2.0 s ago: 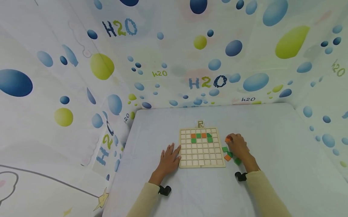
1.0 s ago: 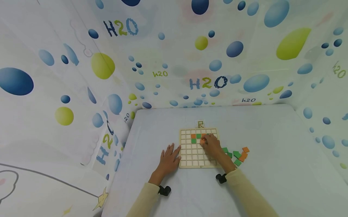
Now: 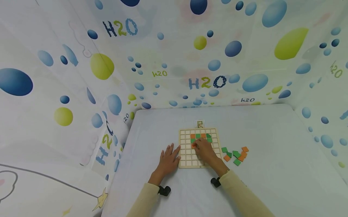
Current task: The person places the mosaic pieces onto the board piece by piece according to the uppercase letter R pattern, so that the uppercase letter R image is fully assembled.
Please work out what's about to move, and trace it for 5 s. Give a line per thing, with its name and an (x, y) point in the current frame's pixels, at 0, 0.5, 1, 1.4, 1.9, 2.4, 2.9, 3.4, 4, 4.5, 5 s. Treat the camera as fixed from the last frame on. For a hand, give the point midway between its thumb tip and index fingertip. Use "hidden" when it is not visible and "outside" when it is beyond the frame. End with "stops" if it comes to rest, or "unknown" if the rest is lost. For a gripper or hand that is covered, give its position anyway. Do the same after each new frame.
green square tile: (224, 149) (224, 149) (224, 149) (224, 150) (226, 147) (228, 143) (226, 140) (218, 140) (201, 145) stops
right hand: (189, 148) (196, 146) (221, 146) (221, 151) (221, 148) (224, 143) (222, 140) (212, 140) (196, 145) (194, 147) (198, 148)

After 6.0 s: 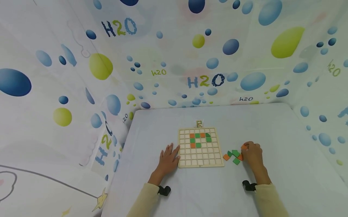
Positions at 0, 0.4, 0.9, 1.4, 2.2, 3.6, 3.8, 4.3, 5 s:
orange square tile: (244, 147) (240, 146) (232, 143) (222, 141) (205, 145) stops
right hand: (240, 148) (236, 146) (228, 144) (217, 141) (200, 145) (202, 146) (210, 145) (224, 153) (224, 149)

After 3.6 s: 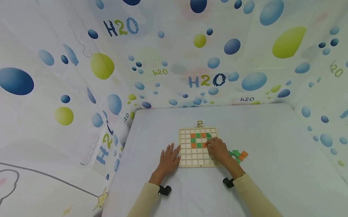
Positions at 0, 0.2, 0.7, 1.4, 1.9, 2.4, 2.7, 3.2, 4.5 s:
green triangular tile: (231, 153) (231, 153) (230, 152) (229, 148) (229, 148) (230, 148) (228, 148) (227, 144) (210, 145)
right hand: (203, 146) (211, 145) (225, 153) (224, 149) (223, 148) (225, 149) (223, 149) (220, 145) (206, 146)

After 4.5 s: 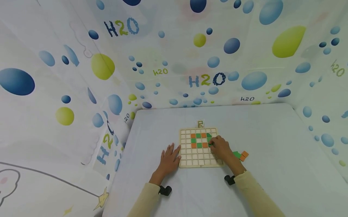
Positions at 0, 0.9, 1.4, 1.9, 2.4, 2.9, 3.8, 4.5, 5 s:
green square tile: (238, 155) (238, 155) (238, 155) (238, 155) (238, 155) (236, 152) (229, 144) (226, 143) (213, 142)
right hand: (206, 146) (229, 150) (242, 155) (241, 154) (239, 154) (230, 153) (223, 145) (220, 143) (208, 142)

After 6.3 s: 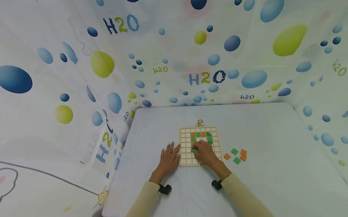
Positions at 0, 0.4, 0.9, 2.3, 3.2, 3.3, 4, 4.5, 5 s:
orange square tile: (244, 152) (244, 152) (244, 152) (241, 149) (239, 145) (237, 143) (211, 144) (200, 149) (200, 149)
right hand: (189, 151) (190, 150) (190, 151) (238, 148) (234, 145) (232, 144) (206, 144) (195, 151) (196, 151)

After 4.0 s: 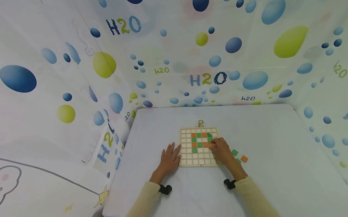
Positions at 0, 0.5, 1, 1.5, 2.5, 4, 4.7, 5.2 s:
orange square tile: (212, 145) (201, 149) stops
orange square tile: (244, 159) (244, 159) (244, 159) (244, 159) (246, 157) (197, 155) stops
right hand: (206, 145) (195, 151) (196, 152) (213, 151) (241, 157) (192, 155) (190, 156) (196, 156)

